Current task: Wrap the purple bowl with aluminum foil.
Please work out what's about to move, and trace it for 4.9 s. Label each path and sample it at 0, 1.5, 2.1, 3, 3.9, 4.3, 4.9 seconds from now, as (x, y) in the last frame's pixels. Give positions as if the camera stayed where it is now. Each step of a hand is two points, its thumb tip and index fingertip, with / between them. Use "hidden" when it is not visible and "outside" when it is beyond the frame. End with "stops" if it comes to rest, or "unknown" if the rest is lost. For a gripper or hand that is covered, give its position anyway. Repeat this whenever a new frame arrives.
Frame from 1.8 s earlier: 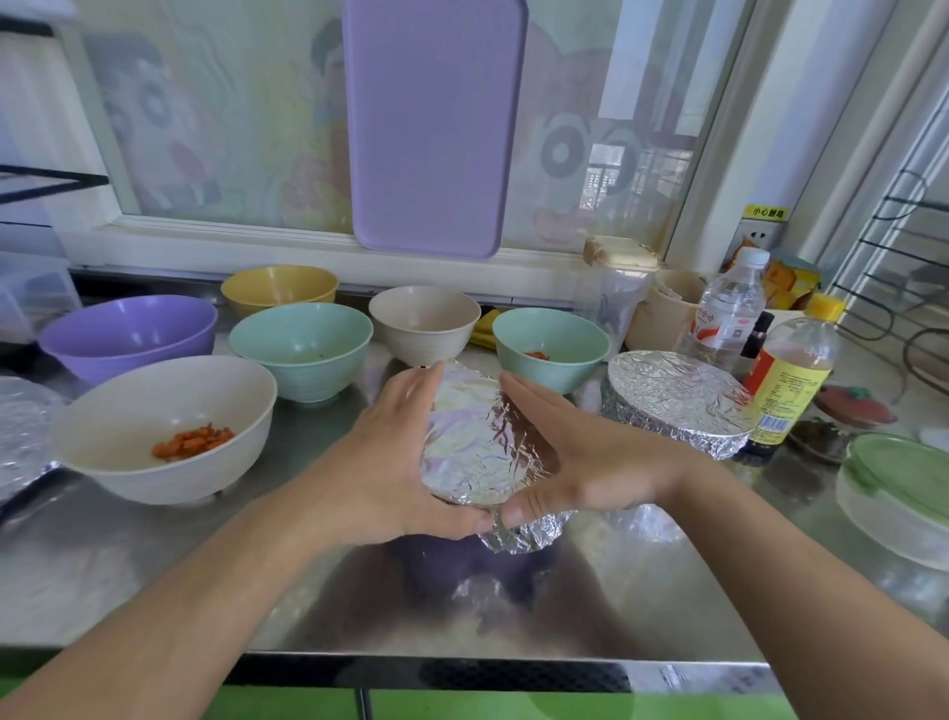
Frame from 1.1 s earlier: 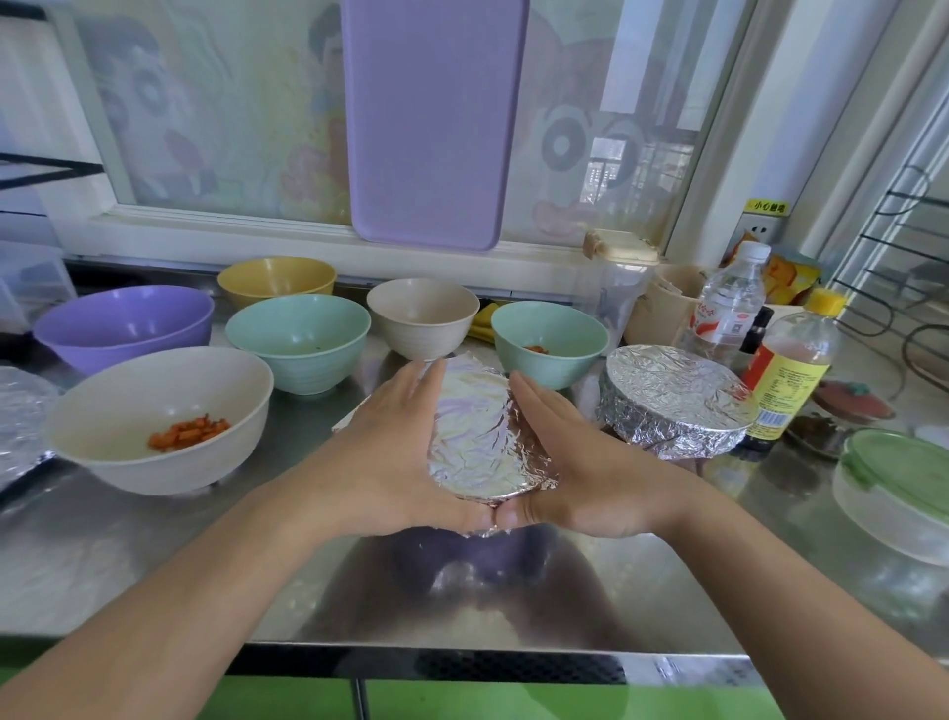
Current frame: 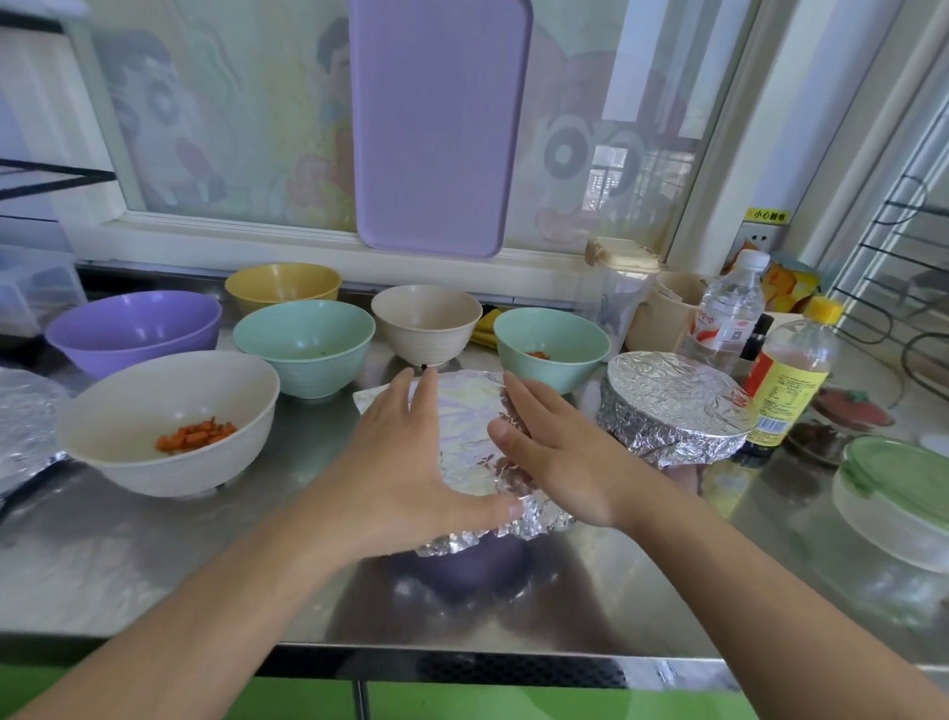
left hand: (524, 509)/(433, 355) (473, 536)/(408, 351) (535, 484)/(411, 359) (486, 525)/(405, 358) (489, 550)/(391, 350) (524, 507)/(402, 355) (495, 527)/(408, 356)
right hand: (489, 423)/(507, 369) (470, 505)/(503, 369) (479, 412)/(490, 417) (480, 531)/(503, 377) (496, 455)/(507, 380) (473, 435)/(495, 363) (497, 527)/(502, 381)

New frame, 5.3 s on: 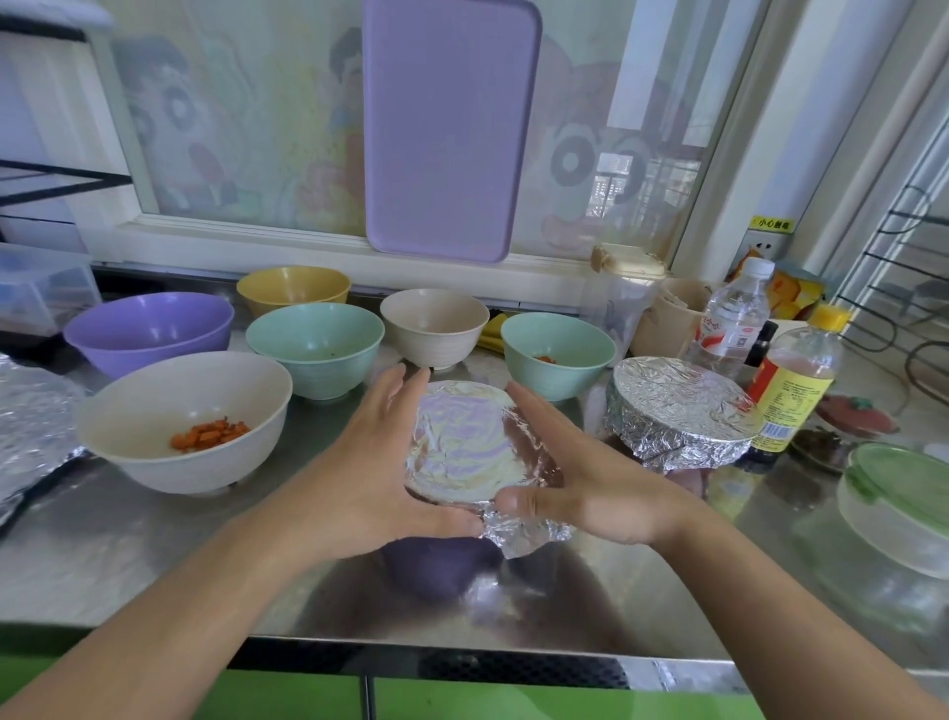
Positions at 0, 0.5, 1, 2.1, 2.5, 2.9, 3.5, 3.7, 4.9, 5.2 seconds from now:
aluminum foil sheet: (469, 445) (461, 442) (461, 444) (446, 444) (446, 444) (451, 445) (447, 440) (448, 435) (457, 441) (455, 443)
left hand: (489, 529)/(422, 356) (489, 514)/(396, 355) (485, 529)/(404, 353) (448, 535)/(402, 359) (507, 505)/(398, 359) (487, 522)/(396, 357) (468, 529)/(370, 361) (440, 516)/(369, 371) (484, 528)/(383, 362) (488, 524)/(379, 362)
right hand: (494, 510)/(511, 382) (502, 515)/(491, 387) (484, 527)/(517, 372) (484, 452)/(508, 364) (476, 478)/(487, 374) (492, 524)/(482, 397) (470, 513)/(492, 374) (484, 496)/(503, 368) (477, 515)/(506, 380) (469, 524)/(493, 385)

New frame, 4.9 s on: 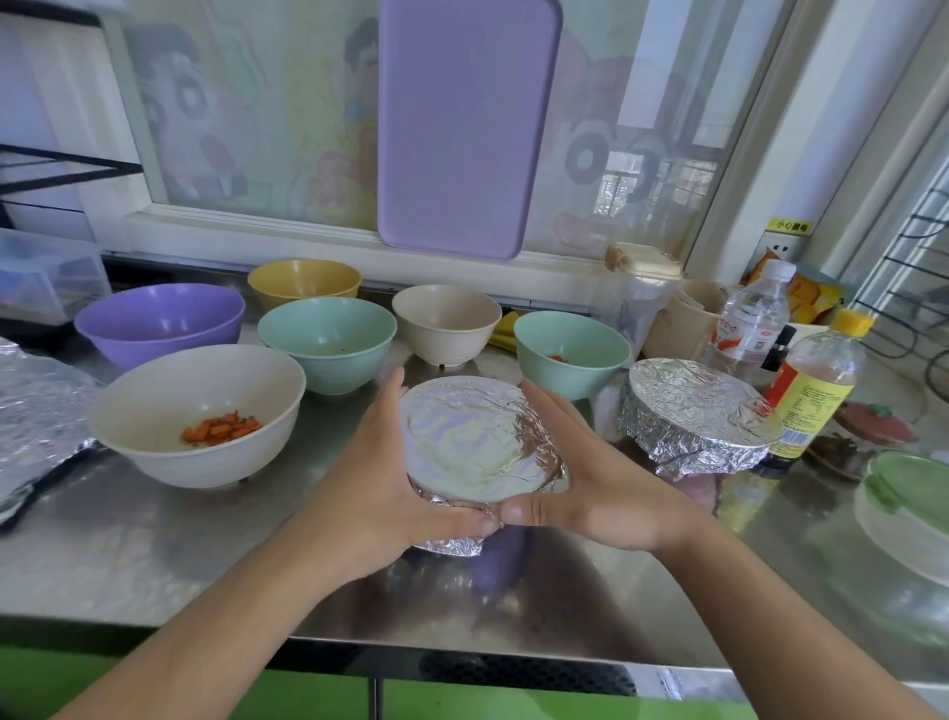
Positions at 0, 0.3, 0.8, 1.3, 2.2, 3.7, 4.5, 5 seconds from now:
aluminum foil sheet: (474, 441) (472, 443) (468, 440) (475, 443) (478, 442) (512, 446) stops
left hand: (503, 531)/(399, 358) (506, 527)/(396, 359) (489, 533)/(394, 368) (525, 525)/(402, 361) (536, 523)/(415, 356) (568, 495)/(490, 375) (569, 506)/(498, 392) (562, 533)/(505, 380)
right hand: (495, 517)/(523, 380) (485, 526)/(511, 385) (494, 466)/(529, 364) (506, 480)/(515, 382) (492, 483)/(523, 379) (521, 529)/(547, 532) (529, 579)/(546, 574) (554, 510)/(558, 406)

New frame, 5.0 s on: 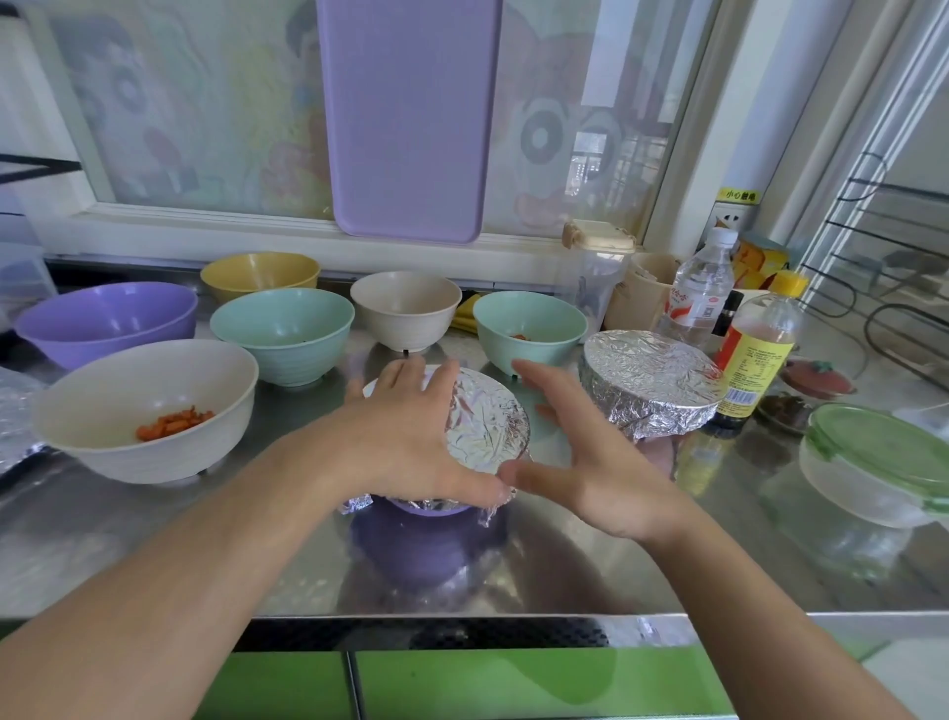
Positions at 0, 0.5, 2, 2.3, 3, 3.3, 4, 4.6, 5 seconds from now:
aluminum foil sheet: (467, 422) (459, 426) (437, 426) (449, 423) (454, 426) (451, 426) (456, 425) (443, 424) (441, 425)
left hand: (510, 498)/(457, 358) (482, 520)/(451, 348) (443, 511)/(355, 370) (528, 484)/(398, 351) (498, 493)/(401, 347) (493, 492)/(400, 352) (489, 506)/(405, 351) (461, 516)/(371, 343) (451, 524)/(360, 341)
right hand: (502, 476)/(507, 378) (484, 503)/(486, 378) (467, 527)/(525, 363) (500, 483)/(521, 387) (510, 470)/(527, 465) (513, 474)/(522, 476) (513, 500)/(519, 512) (471, 500)/(479, 396) (462, 513)/(483, 419)

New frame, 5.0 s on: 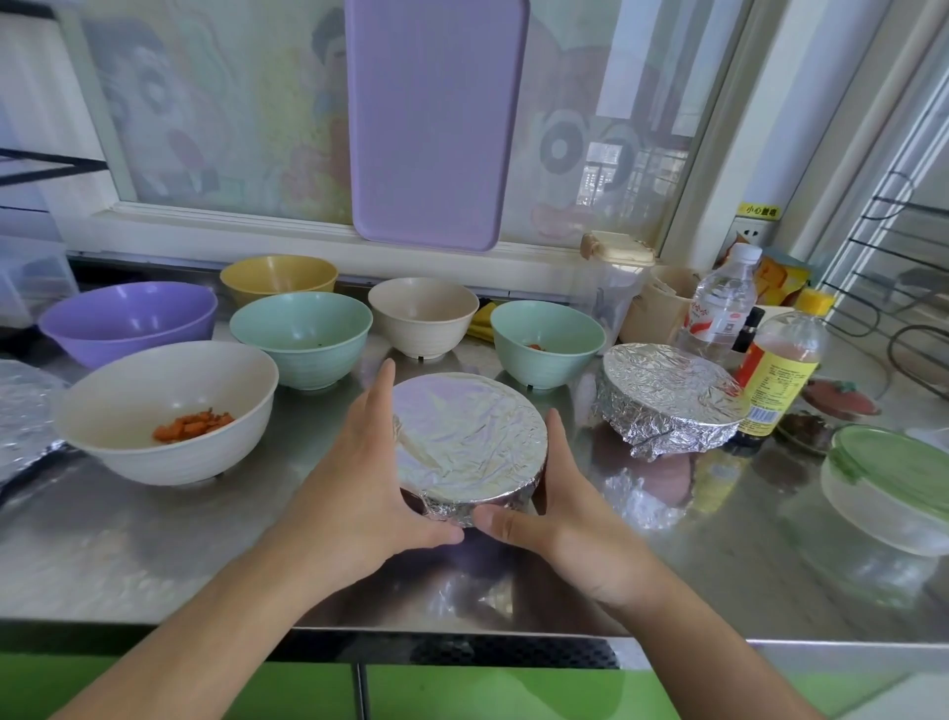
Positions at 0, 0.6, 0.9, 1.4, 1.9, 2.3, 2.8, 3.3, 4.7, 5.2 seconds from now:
aluminum foil sheet: (463, 436) (458, 430) (459, 430) (458, 428) (451, 427) (463, 437) (489, 437) (488, 437) (486, 437) (481, 442)
small purple bowl: hidden hidden (474, 517) (472, 513) (469, 508) (456, 529) (472, 530) (466, 530) hidden hidden
left hand: (471, 538)/(384, 349) (436, 519)/(376, 354) (491, 541)/(385, 378) (432, 508)/(378, 373) (486, 455)/(393, 382) (503, 462)/(413, 352) (552, 487)/(464, 368) (552, 488)/(469, 408) (548, 492)/(468, 393) (516, 526)/(480, 390)
right hand: (482, 527)/(504, 431) (557, 490)/(551, 411) (520, 505)/(507, 393) (531, 422)/(517, 382) (526, 419)/(499, 412) (556, 518)/(545, 436) (509, 526)/(534, 493) (545, 508)/(543, 494) (548, 528)/(531, 519) (541, 532)/(490, 467)

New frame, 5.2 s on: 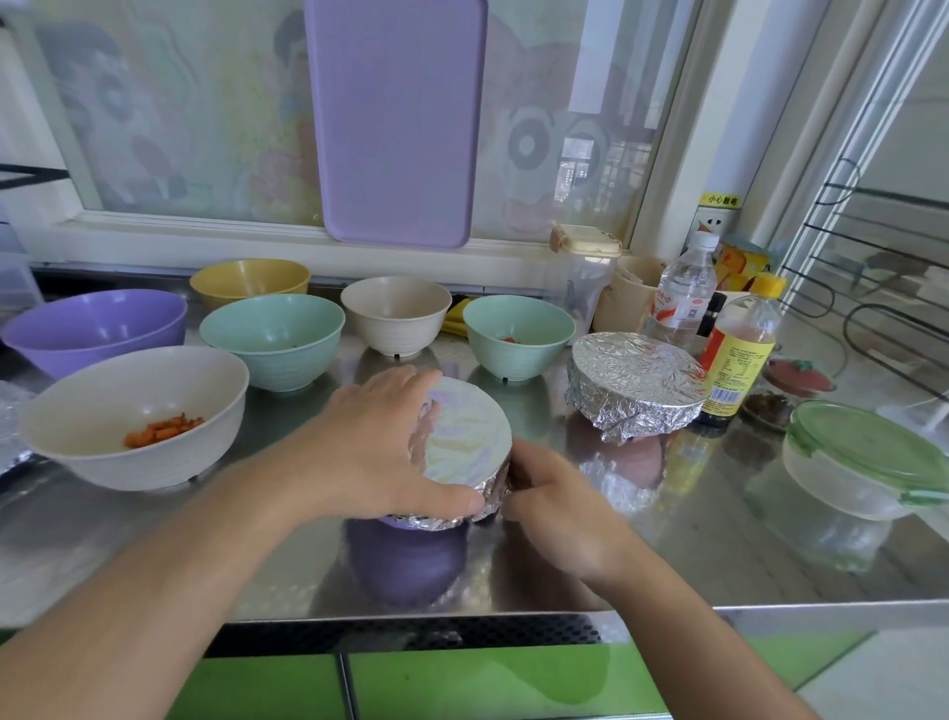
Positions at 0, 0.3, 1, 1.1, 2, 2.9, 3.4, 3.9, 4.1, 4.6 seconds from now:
aluminum foil sheet: (449, 432) (434, 429) (433, 430) (433, 430) (431, 431) (431, 431) (431, 431) (395, 437) stops
left hand: (481, 509)/(447, 382) (483, 492)/(418, 358) (474, 499)/(425, 392) (474, 501)/(425, 389) (474, 501)/(424, 390) (472, 500)/(421, 381) (474, 501)/(425, 383) (424, 525)/(346, 346) (406, 528)/(299, 366) (401, 530)/(354, 397)
right hand: (510, 516)/(459, 456) (502, 494)/(480, 441) (477, 509)/(481, 469) (465, 517)/(478, 469) (464, 535)/(463, 499) (493, 413)/(438, 421) (484, 381)/(441, 394) (448, 412)/(456, 377) (425, 498)/(447, 399) (421, 519)/(469, 383)

